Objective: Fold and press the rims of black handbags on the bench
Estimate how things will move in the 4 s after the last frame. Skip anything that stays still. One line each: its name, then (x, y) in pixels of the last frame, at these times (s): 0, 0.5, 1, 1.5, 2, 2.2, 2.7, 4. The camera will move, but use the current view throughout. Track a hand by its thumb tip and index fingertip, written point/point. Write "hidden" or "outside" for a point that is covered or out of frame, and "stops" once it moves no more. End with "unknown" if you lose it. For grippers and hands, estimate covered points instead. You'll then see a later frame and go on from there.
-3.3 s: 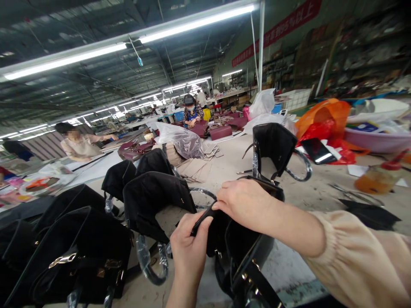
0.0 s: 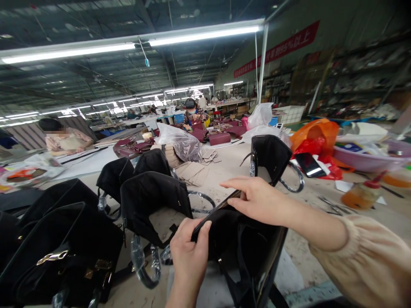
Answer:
black handbag: (243, 252) (242, 255) (240, 251) (240, 253) (240, 253) (241, 253) (239, 252) (241, 243)
right hand: (234, 199)/(221, 188) (227, 206)/(219, 207) (228, 206)/(219, 207) (229, 206)/(218, 204) (232, 206)/(220, 205) (232, 205)/(219, 204) (231, 205)/(220, 205) (248, 198)/(235, 177)

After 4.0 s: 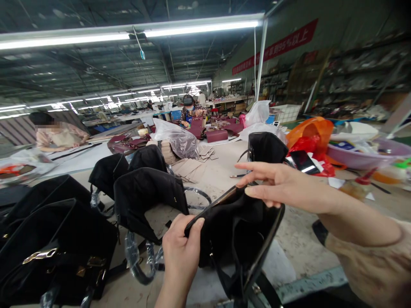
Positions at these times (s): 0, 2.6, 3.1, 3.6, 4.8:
black handbag: (236, 238) (220, 218) (232, 229) (244, 243) (244, 241)
left hand: (201, 219)/(203, 225) (205, 228)/(206, 223) unknown

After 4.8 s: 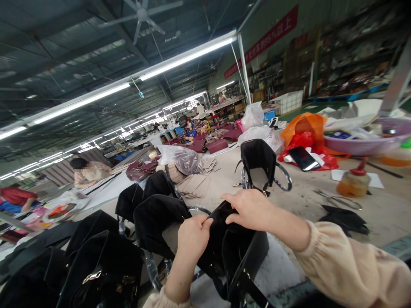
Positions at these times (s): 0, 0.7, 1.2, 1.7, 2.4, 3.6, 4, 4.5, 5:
black handbag: (234, 250) (235, 248) (236, 250) (235, 245) (234, 248) (238, 262) (236, 253) (241, 252) (241, 249)
left hand: (208, 220)/(204, 232) (209, 222)/(204, 235) (216, 225)/(211, 232) (216, 213)/(213, 221) (216, 218)/(210, 228) (204, 250)/(200, 268) (202, 241)/(190, 267) (242, 238)/(235, 235) (231, 221)/(230, 228)
right hand: (227, 214)/(224, 200) (229, 201)/(233, 203) (228, 201)/(232, 203) (243, 188)/(240, 178) (269, 306)/(255, 252) (276, 216)/(260, 210) (275, 222)/(263, 201) (257, 234)/(251, 218) (253, 226)/(249, 223)

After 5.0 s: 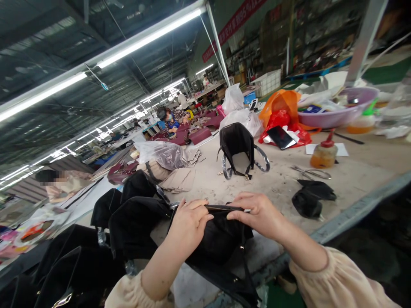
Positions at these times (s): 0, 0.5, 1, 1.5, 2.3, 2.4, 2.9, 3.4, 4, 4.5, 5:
black handbag: (218, 241) (217, 243) (217, 243) (212, 245) (214, 243) (213, 243) (214, 238) (209, 240) (208, 239) (206, 240) (218, 237)
left hand: (209, 214)/(208, 221) (209, 213)/(209, 221) (210, 213)/(208, 220) (209, 213)/(208, 220) (210, 210)/(208, 218) (210, 210)/(208, 219) (208, 211)/(205, 218) (203, 208)/(200, 215) (201, 206)/(198, 214) (193, 214)/(193, 216) (205, 204)/(201, 211)
right hand: (228, 216)/(226, 213) (228, 216)/(226, 212) (229, 217)/(225, 215) (219, 225)/(218, 211) (218, 211)/(223, 217) (218, 212)/(222, 216) (220, 208)/(225, 214) (220, 207)/(226, 215) (209, 207)/(213, 209) (212, 207)/(220, 215) (226, 204)/(234, 211)

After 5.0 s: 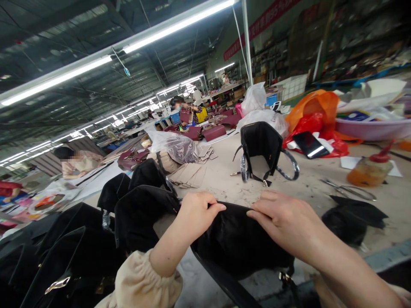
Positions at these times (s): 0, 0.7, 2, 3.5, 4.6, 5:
black handbag: (239, 248) (234, 249) (239, 246) (238, 255) (239, 267) (239, 271)
left hand: (224, 206)/(218, 212) (222, 204)/(218, 213) (212, 203)/(208, 212) (218, 218)/(209, 216) (208, 204)/(206, 210) (205, 205)/(205, 209)
right hand: (252, 210)/(259, 219) (236, 209)/(238, 211) (255, 216)/(255, 209) (227, 208)/(230, 213) (224, 210)/(232, 214) (213, 207)/(220, 211)

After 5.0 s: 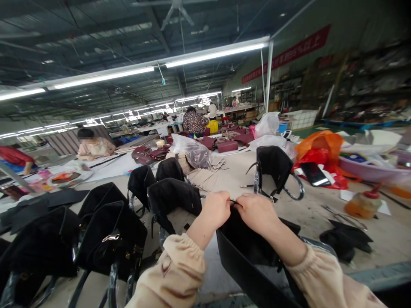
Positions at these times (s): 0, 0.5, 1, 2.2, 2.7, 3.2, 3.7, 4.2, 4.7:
black handbag: (254, 252) (255, 254) (255, 251) (259, 256) (262, 253) (262, 250) (258, 259) (264, 250) (264, 245)
left hand: (229, 201)/(228, 205) (228, 200)/(225, 203) (230, 200)/(226, 204) (233, 199)/(228, 204) (235, 203)/(232, 208) (234, 199)/(233, 197) (226, 220)/(230, 203) (247, 214)/(244, 209) (245, 210)/(247, 209)
right hand: (236, 203)/(240, 208) (270, 203)/(264, 198) (279, 222)/(287, 232) (282, 228)/(289, 236) (249, 213)/(259, 216) (243, 204)/(247, 210) (257, 210)/(264, 221) (264, 209)/(274, 225) (266, 208)/(273, 224)

